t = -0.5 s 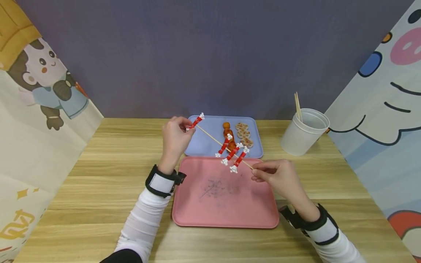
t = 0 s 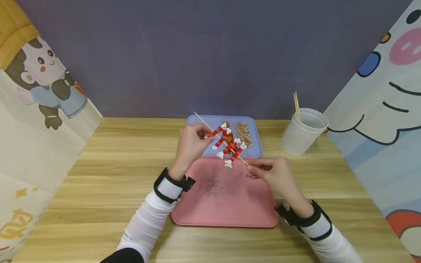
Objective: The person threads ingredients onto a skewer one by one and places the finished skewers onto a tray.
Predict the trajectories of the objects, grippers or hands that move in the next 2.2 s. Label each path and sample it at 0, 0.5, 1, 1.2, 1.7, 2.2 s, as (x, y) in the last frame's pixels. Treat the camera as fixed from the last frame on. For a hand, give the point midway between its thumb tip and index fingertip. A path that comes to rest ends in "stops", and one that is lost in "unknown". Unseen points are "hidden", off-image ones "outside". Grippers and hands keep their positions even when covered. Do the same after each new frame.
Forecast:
wooden skewer with red-and-white pieces: (227, 145) (227, 145) (227, 147) (224, 145) (215, 138) hidden
left hand: (213, 136) (214, 136) (215, 138) (206, 135) (165, 142) unknown
right hand: (249, 168) (249, 167) (245, 171) (239, 166) (226, 156) unknown

